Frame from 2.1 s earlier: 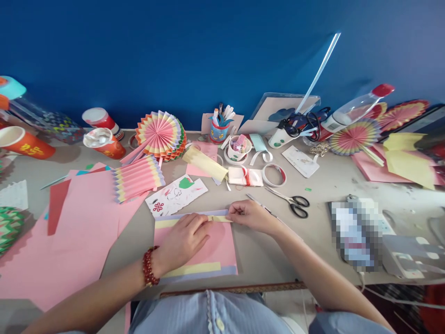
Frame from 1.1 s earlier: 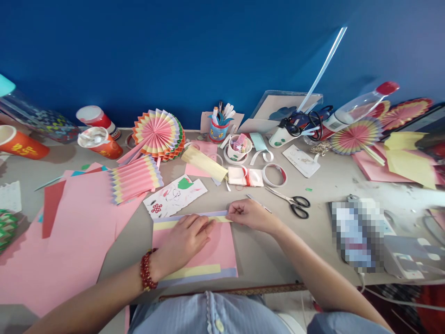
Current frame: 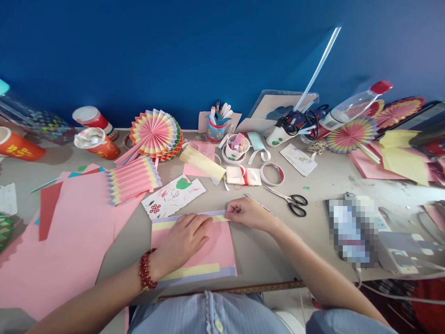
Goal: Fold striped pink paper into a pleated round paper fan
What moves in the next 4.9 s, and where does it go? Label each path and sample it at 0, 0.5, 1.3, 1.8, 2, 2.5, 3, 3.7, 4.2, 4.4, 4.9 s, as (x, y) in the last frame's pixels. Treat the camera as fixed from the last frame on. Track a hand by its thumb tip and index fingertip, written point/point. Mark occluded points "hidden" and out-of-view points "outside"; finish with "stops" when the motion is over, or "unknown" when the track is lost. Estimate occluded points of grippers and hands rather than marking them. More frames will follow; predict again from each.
yellow paper strip: (220, 218) (220, 218) (220, 218) (220, 219) (220, 218) (222, 218) (222, 217) (223, 219) (231, 218) (235, 217) (221, 219)
left hand: (206, 235)/(214, 221) (206, 236)/(213, 223) (206, 234)/(215, 222) (206, 235)/(215, 221) (206, 235)/(215, 221) (206, 235)/(215, 222) (205, 235)/(214, 222) (205, 238)/(216, 225) (220, 256)/(227, 229) (221, 258)/(228, 230) (223, 231)/(219, 222)
right hand: (226, 216)/(232, 220) (226, 216)/(232, 219) (226, 216)/(231, 220) (226, 215)/(232, 220) (226, 215)/(231, 220) (230, 214)/(237, 218) (231, 215)/(235, 218) (232, 215)/(237, 214) (237, 216)/(238, 216) (246, 215)/(243, 212) (225, 214)/(219, 213)

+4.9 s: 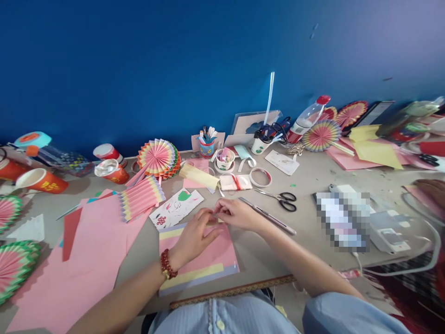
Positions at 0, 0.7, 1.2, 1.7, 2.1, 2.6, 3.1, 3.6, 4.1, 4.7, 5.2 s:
left hand: (221, 230)/(217, 223) (211, 220)/(213, 226) (210, 222)/(215, 225) (210, 223)/(213, 227) (211, 223)/(214, 227) (211, 223)/(214, 227) (210, 223)/(214, 226) (210, 223)/(213, 227) (211, 224)/(213, 228) (211, 224)/(214, 227) (223, 231)/(223, 222)
right hand: (221, 216)/(217, 215) (234, 224)/(224, 224) (234, 226)/(224, 223) (234, 224)/(224, 223) (234, 224)/(224, 223) (234, 224)/(224, 223) (231, 225)/(222, 220) (231, 228)/(223, 221) (232, 224)/(223, 219) (229, 229)/(223, 220) (226, 223)/(219, 211)

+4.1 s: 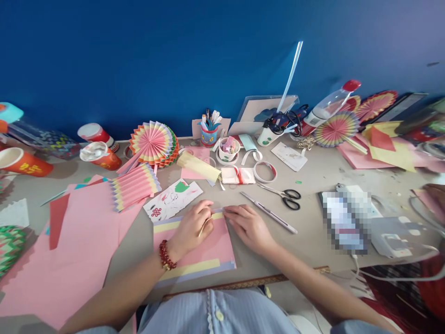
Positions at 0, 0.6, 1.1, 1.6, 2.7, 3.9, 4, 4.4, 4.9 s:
pink sheet with yellow and lilac stripes: (194, 244) (193, 244) (194, 247) (193, 244) (193, 246) (194, 246) (195, 248) (194, 244) (186, 230)
yellow paper strip: (210, 218) (210, 218) (213, 210) (241, 208) (253, 222) (235, 237) (232, 238) (231, 237) (233, 230)
left hand: (210, 219)/(212, 223) (210, 219)/(212, 222) (222, 228)/(223, 218) (217, 220)/(224, 215) (215, 222)/(223, 214) (201, 266)/(208, 241) (194, 249)/(197, 228) (181, 231)/(172, 221) (167, 209)/(165, 206)
right hand: (232, 220)/(223, 214) (229, 225)/(222, 215) (226, 219)/(219, 206) (240, 206)/(240, 202) (253, 217)/(252, 219) (237, 231)/(236, 234) (234, 233)/(232, 235) (234, 233)/(230, 235) (237, 229)/(233, 228)

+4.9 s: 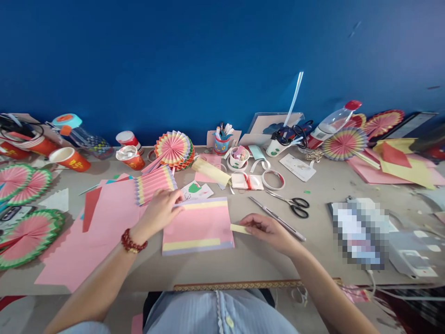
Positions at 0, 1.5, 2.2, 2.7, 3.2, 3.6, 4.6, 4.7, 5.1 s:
yellow paper strip: (241, 229) (224, 234) (225, 235) (226, 235) stops
left hand: (182, 205)/(181, 203) (212, 240)/(215, 240) (215, 242)/(220, 238) (213, 244)/(220, 239) (214, 243)/(220, 238) (214, 243)/(220, 238) (212, 245)/(220, 239) (213, 245)/(220, 238) (216, 253)/(223, 236)
right hand: (246, 228)/(242, 228) (228, 231)/(225, 231) (230, 232)/(226, 231) (235, 233)/(233, 232) (237, 233)/(235, 232) stops

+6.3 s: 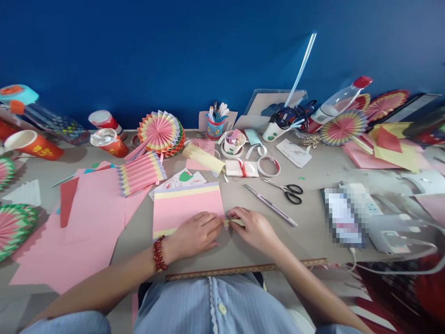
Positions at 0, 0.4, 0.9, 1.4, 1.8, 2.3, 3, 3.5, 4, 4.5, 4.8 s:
yellow paper strip: (234, 222) (237, 222) (215, 228) (221, 223) (220, 222) (220, 222) (220, 222) (220, 224) (219, 224) (217, 223) (237, 215)
left hand: (219, 246)/(224, 227) (219, 243)/(226, 227) (223, 234)/(222, 219) (212, 227)/(224, 226) (213, 228)/(226, 226) (213, 228)/(225, 227) (212, 227)/(223, 227) (212, 227)/(224, 226) (211, 225)/(221, 227) (217, 227)/(226, 218) (219, 232)/(226, 216)
right hand: (235, 222)/(230, 219) (236, 224)/(230, 217) (230, 227)/(221, 219) (233, 227)/(226, 222) (237, 231)/(225, 227) (236, 230)/(227, 226) (237, 229)/(226, 224) (233, 236)/(225, 224) (234, 235)/(224, 225) (224, 235)/(223, 215) (235, 217)/(231, 214)

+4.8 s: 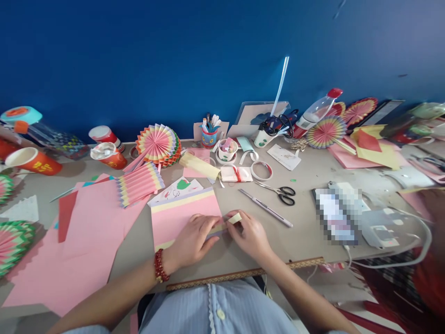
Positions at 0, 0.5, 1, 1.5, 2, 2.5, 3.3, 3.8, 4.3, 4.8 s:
pink sheet with yellow and lilac stripes: (188, 220) (189, 218) (189, 218) (189, 218) (183, 220) (184, 220) (182, 227) (180, 227) (179, 223) (164, 220)
yellow paper strip: (234, 219) (237, 223) (239, 226) (250, 217) (254, 219) (254, 219) (254, 219) (254, 219) (254, 219) hidden
black-handled scissors: (277, 192) (277, 192) (277, 192) (277, 192) (277, 192) (280, 193) (289, 192) (217, 213) (219, 216) (246, 207)
left hand: (218, 237)/(223, 221) (218, 236)/(226, 228) (215, 238)/(227, 227) (211, 240)/(218, 234) (210, 245)/(212, 223) (212, 240)/(214, 226) (210, 261)/(211, 229) (211, 255)/(210, 228) (209, 252)/(210, 231) (148, 218)/(157, 211)
right hand: (232, 222)/(228, 219) (242, 219)/(240, 215) (246, 222)/(242, 222) (262, 213)/(258, 208) (223, 222)/(217, 212) (288, 196)/(283, 192) (288, 202)/(287, 198) (227, 223)/(227, 221) (230, 228)/(228, 226) (245, 230)/(237, 215)

